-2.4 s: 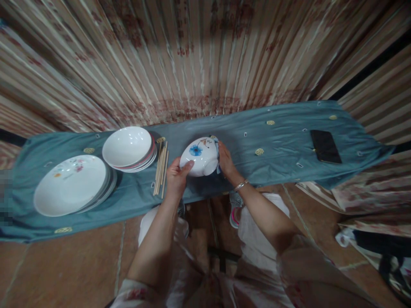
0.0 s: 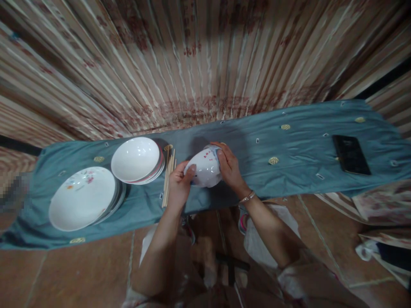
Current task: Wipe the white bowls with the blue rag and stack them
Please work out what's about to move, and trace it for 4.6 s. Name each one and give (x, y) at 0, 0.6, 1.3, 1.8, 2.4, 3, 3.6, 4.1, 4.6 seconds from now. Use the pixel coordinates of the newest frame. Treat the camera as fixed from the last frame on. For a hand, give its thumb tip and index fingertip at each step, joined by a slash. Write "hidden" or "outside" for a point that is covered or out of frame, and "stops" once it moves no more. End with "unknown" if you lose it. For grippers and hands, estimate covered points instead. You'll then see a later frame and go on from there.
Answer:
white bowl with blue flower and red lettering: (205, 168) (201, 166) (206, 163) (211, 165) (211, 168) (203, 164) (199, 159) (198, 159) (195, 157)
blue rag: (217, 155) (220, 164) (224, 145) (228, 145) (223, 148) (222, 156) (221, 163) (219, 169) (210, 179)
left hand: (198, 165)/(196, 165) (189, 164)/(189, 164) (192, 167)/(190, 167) (192, 163)/(195, 164) (200, 165)/(200, 170) (189, 162)/(189, 163) (183, 156)/(184, 156) (181, 156)/(184, 154) (180, 154)/(184, 151)
right hand: (219, 151)/(209, 146) (221, 154)/(214, 152) (222, 142)/(224, 154) (226, 139)/(230, 153) (220, 140)/(225, 153) unknown

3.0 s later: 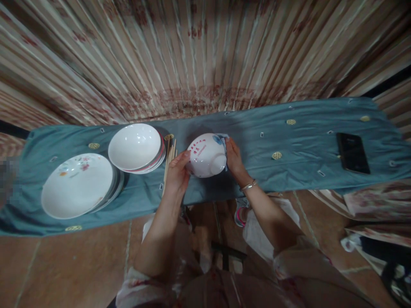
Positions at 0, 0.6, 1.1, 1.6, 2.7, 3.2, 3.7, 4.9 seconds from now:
white bowl with blue flower and red lettering: (207, 155) (202, 150) (201, 150) (198, 148) (203, 139) (201, 147) (207, 150) (200, 148)
blue rag: (225, 148) (224, 155) (221, 161) (211, 171) (201, 147) (202, 145) (214, 130) (219, 150)
left hand: (193, 152)/(191, 154) (185, 146)/(186, 146) (183, 146)/(186, 144) (182, 144)/(186, 140) (198, 152)/(196, 151) (199, 151)/(201, 154) (199, 151)/(199, 156) (186, 147)/(189, 146)

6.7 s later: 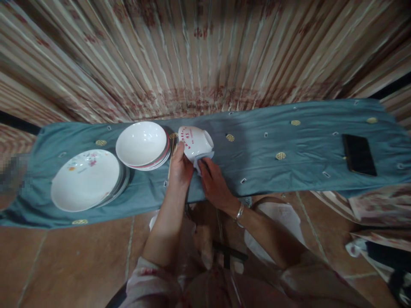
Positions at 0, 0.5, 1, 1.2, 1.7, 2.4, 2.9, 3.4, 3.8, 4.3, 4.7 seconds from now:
white bowl with blue flower and red lettering: (196, 144) (198, 139) (199, 137) (199, 137) (203, 134) (202, 150) (205, 152) (209, 150) (208, 148) (200, 147) (197, 147)
blue rag: (202, 161) (204, 145) (205, 143) (205, 143) (205, 143) (202, 144) (209, 136) (219, 138) (221, 142) (218, 154) (214, 159)
left hand: (181, 137)/(187, 136) (192, 143)/(194, 145) (194, 144)/(196, 147) (195, 144)/(197, 146) (196, 146)/(197, 150) (204, 148)/(205, 148) (203, 149)/(206, 153) (203, 150)/(205, 154) (200, 149)/(203, 153) (191, 143)/(195, 145) (187, 140)/(191, 142)
right hand: (203, 177)/(195, 160) (200, 169)/(191, 155) (200, 167)/(192, 151) (200, 167)/(192, 151) (200, 164)/(192, 147) (204, 149)/(197, 132) (210, 136)/(203, 127) (218, 129)/(212, 133) (220, 130)/(215, 137) (219, 136)/(214, 148) (216, 144)/(209, 148)

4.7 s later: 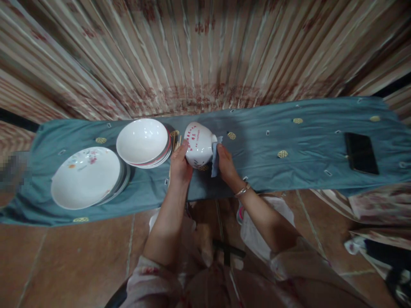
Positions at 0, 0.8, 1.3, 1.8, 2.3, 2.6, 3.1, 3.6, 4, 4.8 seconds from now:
blue rag: (215, 157) (211, 170) (208, 156) (210, 147) (215, 143) (218, 146) (220, 156) (218, 166) (216, 161) (215, 157)
right hand: (218, 142)/(210, 146) (210, 166)/(208, 156) (210, 167)/(201, 154) (208, 160)/(204, 147) (217, 148)/(212, 139) (221, 142)/(214, 137) (222, 145)/(222, 152) (219, 154)/(221, 161) (219, 156)/(213, 144) (217, 151)/(212, 138)

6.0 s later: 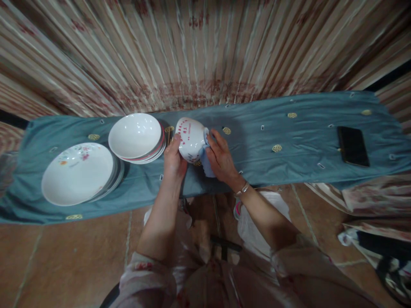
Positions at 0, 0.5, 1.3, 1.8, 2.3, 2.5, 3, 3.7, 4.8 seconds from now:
white bowl with blue flower and red lettering: (191, 139) (192, 139) (194, 140) (194, 140) (196, 140) (198, 140) (208, 139) (213, 139) (216, 143)
blue rag: (206, 160) (207, 163) (204, 151) (210, 145) (210, 157) (209, 165) (219, 165) (226, 164) (224, 134)
left hand: (180, 130)/(185, 131) (179, 130)/(185, 132) (187, 133)/(192, 135) (187, 133)/(191, 137) (186, 132)/(190, 135) (188, 133)/(192, 136) (204, 138)/(206, 151) (220, 143)/(221, 153) (215, 145)/(213, 158)
right hand: (207, 149)/(203, 135) (208, 150)/(205, 137) (207, 143)/(202, 130) (213, 130)/(207, 129) (213, 142)/(211, 154) (212, 147)/(215, 161) (217, 146)/(225, 161) (221, 146)/(228, 161) (226, 127)/(217, 124)

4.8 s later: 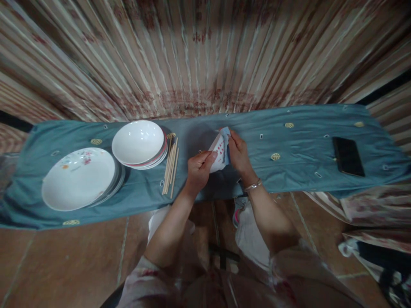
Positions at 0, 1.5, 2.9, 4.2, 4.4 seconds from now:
white bowl with blue flower and red lettering: (218, 151) (218, 146) (237, 142) (280, 121) (280, 121)
blue rag: (225, 142) (225, 165) (256, 164) (275, 141) (275, 140)
left hand: (217, 153)/(214, 166) (224, 155)/(225, 155) (241, 166)/(246, 153) (243, 174)/(247, 166) (243, 175)/(246, 166)
right hand: (227, 136)/(218, 132) (223, 155)/(218, 160) (253, 149)/(253, 155) (281, 132)/(282, 136) (281, 132)/(282, 137)

